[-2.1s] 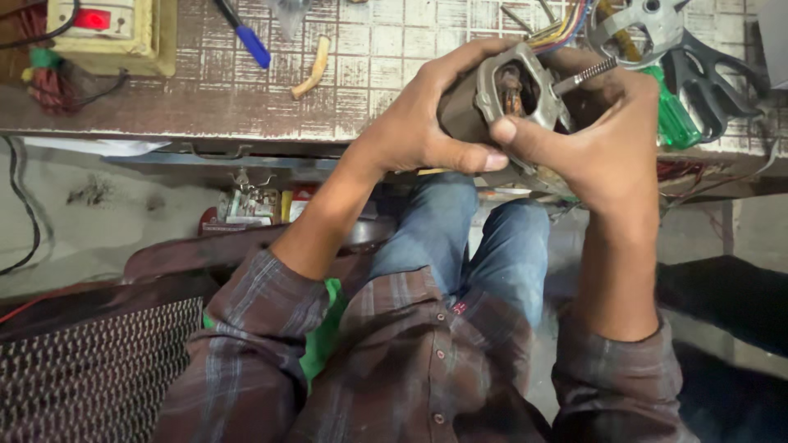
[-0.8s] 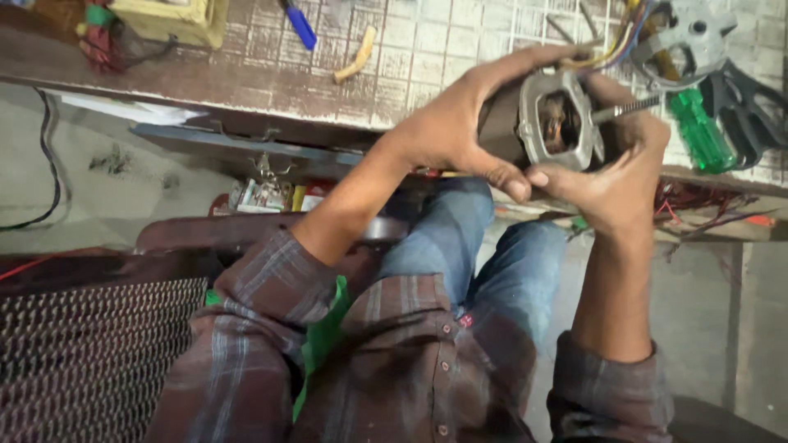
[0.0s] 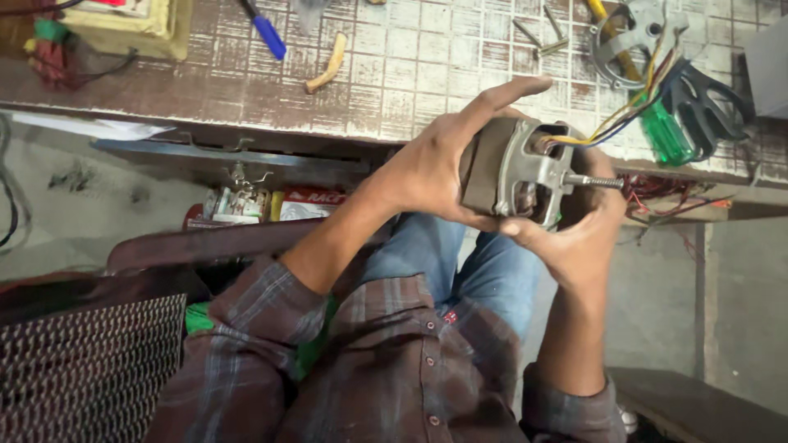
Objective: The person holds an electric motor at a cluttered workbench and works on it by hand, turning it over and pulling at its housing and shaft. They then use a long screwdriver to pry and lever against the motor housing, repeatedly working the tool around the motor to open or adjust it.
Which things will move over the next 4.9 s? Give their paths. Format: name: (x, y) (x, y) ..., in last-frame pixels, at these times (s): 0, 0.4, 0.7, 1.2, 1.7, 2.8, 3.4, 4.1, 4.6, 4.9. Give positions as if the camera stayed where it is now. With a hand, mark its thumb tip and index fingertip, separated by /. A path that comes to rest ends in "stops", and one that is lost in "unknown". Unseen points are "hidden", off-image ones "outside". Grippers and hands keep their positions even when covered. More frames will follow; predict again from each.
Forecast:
electric motor with shaft and wires: (515, 172) (505, 189) (501, 209) (542, 233) (553, 261) (492, 234) (484, 233) (468, 224) (469, 222) (483, 216)
left hand: (509, 231)/(532, 83) (504, 235)/(513, 107) (483, 231)/(489, 151) (529, 309)/(553, 187) (514, 288)/(569, 243) (443, 249)/(476, 183) (454, 257)/(483, 176) (402, 204)/(454, 189) (377, 227)/(442, 193) (457, 271)/(453, 153)
right hand: (500, 224)/(558, 132) (481, 248)/(559, 148) (478, 305)/(669, 200) (516, 282)/(567, 193) (601, 310)/(553, 180) (449, 273)/(556, 219) (446, 266)/(562, 215) (461, 275)/(561, 187) (467, 278)/(535, 201) (475, 279)/(532, 192)

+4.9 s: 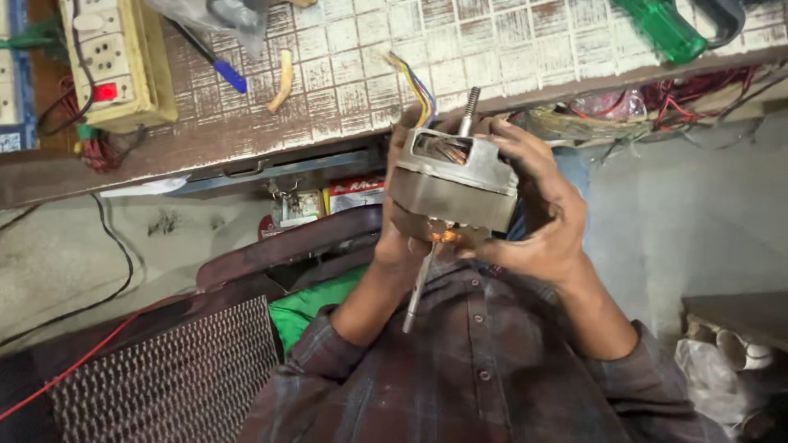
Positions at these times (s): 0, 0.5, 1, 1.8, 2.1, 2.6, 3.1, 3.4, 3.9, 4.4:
electric motor with shaft and wires: (453, 185) (451, 214) (432, 194) (369, 96) (394, 97) (388, 102) (385, 107) (388, 106) (396, 102) (400, 101)
red-handled pliers: hidden hidden hidden outside outside outside outside outside outside (686, 132)
black scissors: (714, 15) (714, 15) (714, 15) outside outside outside outside stops
long green-handled screwdriver: (659, 25) (659, 25) (659, 25) outside outside stops
left hand: (426, 247)/(415, 128) (471, 264)/(351, 123) (457, 272)/(411, 140) (414, 154)/(338, 53) (432, 155)/(353, 56) (426, 160)/(350, 64) (426, 163)/(353, 63) (428, 162)/(356, 62) (434, 163)/(351, 59) (435, 165)/(352, 56)
right hand: (463, 246)/(502, 146) (474, 239)/(513, 169) (590, 120)/(660, 31) outside outside outside outside outside outside (631, 164)/(705, 85)

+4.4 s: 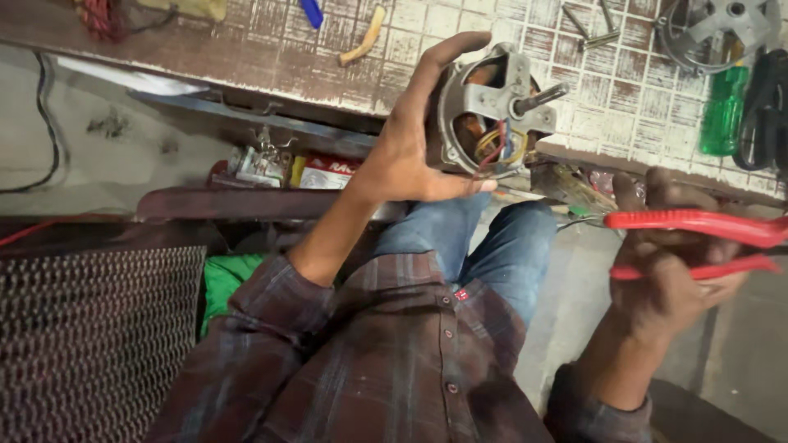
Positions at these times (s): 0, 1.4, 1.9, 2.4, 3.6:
electric motor with shaft and wires: (490, 113) (479, 111) (435, 47) (439, 46) (496, 25)
red-handled pliers: (714, 240) (681, 122) (650, 100) (657, 118) (657, 118)
left hand: (489, 185)/(470, 49) (473, 182)/(472, 40) (395, 48)/(448, 39) (402, 36)/(448, 34) (487, 101)/(435, 45)
right hand: (648, 248)/(728, 206) (645, 158)/(696, 133) (628, 129)/(663, 94) (431, 126)/outside (516, 52)/(526, 5)

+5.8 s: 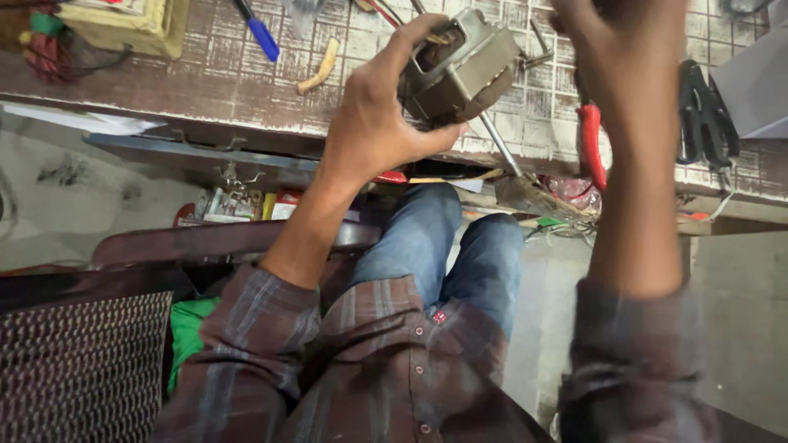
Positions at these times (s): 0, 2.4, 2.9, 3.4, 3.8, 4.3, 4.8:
electric motor with shaft and wires: (458, 69) (428, 68) (444, 72) (437, 71) (435, 54) (432, 60) (432, 64)
silver motor end cover: (635, 43) (635, 43) (635, 43) (635, 43) (642, 36) (602, 150) (553, 125)
left hand: (464, 126)/(440, 16) (456, 97)/(400, 30) (456, 112)/(408, 35) (458, 103)/(399, 34) (459, 98)/(396, 4) (456, 101)/(396, 19) (453, 101)/(397, 16)
right hand: outside (497, 115)/(509, 99) (486, 115)/(494, 102) (489, 100)/(501, 90) (608, 60)/outside (576, 179)/(640, 123) (518, 181)/(592, 98)

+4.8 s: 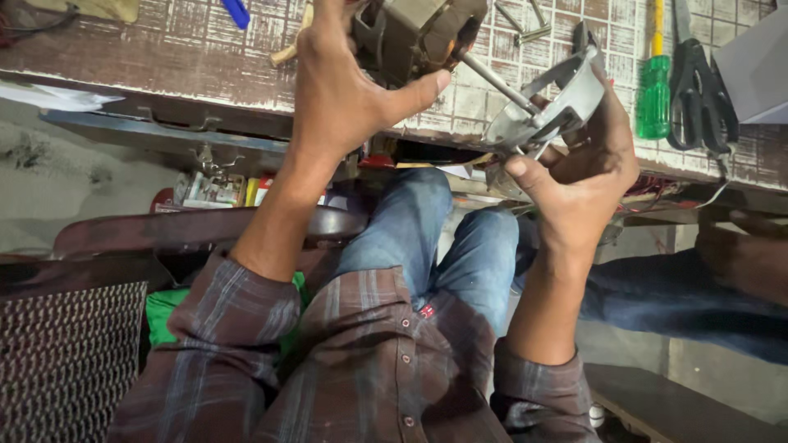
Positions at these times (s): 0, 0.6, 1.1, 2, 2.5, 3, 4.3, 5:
electric motor with shaft and wires: (419, 34) (420, 36) (413, 16) (421, 15) (436, 14) (450, 16) (448, 19) (423, 45)
silver motor end cover: (549, 106) (543, 102) (508, 101) (490, 78) (490, 70) (480, 62) (481, 60) (443, 83)
left hand: (441, 77)/outside (448, 77)/outside (439, 79)/outside (436, 84)/outside (437, 71)/outside (439, 74)/outside (443, 78)/outside (443, 108)/outside
right hand: (510, 166)/(591, 77) (487, 157)/(609, 86) (479, 143)/(542, 63) (452, 130)/(517, 63) (458, 115)/(522, 42) (444, 110)/(514, 18) (449, 116)/outside (470, 129)/(530, 34)

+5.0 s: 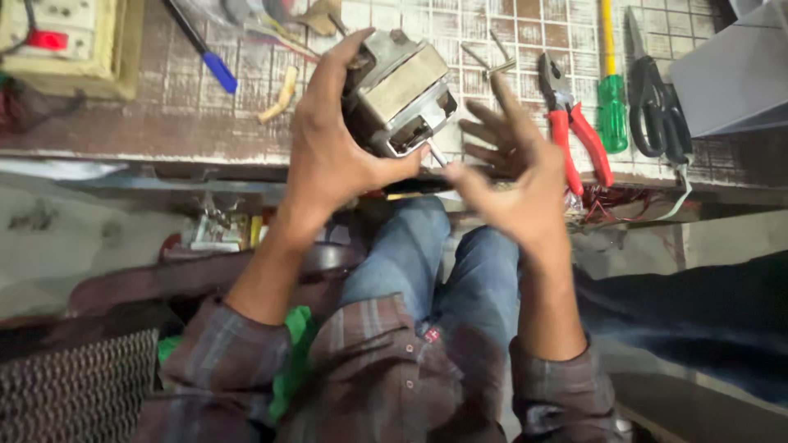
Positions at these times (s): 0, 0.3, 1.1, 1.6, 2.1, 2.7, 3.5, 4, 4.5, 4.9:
electric motor with shaft and wires: (396, 92) (391, 92) (397, 86) (402, 85) (402, 88) (386, 86) (370, 108) (344, 108) (326, 101) (333, 99)
silver motor end cover: (416, 126) (409, 127) (417, 115) (422, 117) (421, 118) (408, 110) (328, 105) (301, 102) (280, 94) (285, 93)
red-handled pliers: (569, 123) (569, 123) (569, 123) (569, 123) (569, 123) (569, 123) (559, 116) (581, 159) (472, 160) (440, 151)
left hand: (422, 145)/(362, 38) (410, 152)/(367, 43) (417, 140)/(364, 43) (418, 139)/(363, 48) (416, 143)/(362, 45) (415, 132)/(337, 23) (278, 81)/(369, 55) (260, 80)/(385, 81) (264, 102)/(385, 79) (256, 95)/(383, 81)
right hand: (449, 162)/(494, 72) (441, 150)/(453, 67) (469, 182)/(478, 169) (462, 192)/(469, 187) (468, 182)/(456, 203) (451, 173)/(454, 175) (534, 182)/(592, 148) (549, 208)/(542, 175) (451, 204)/(446, 160) (429, 202)/(417, 170)

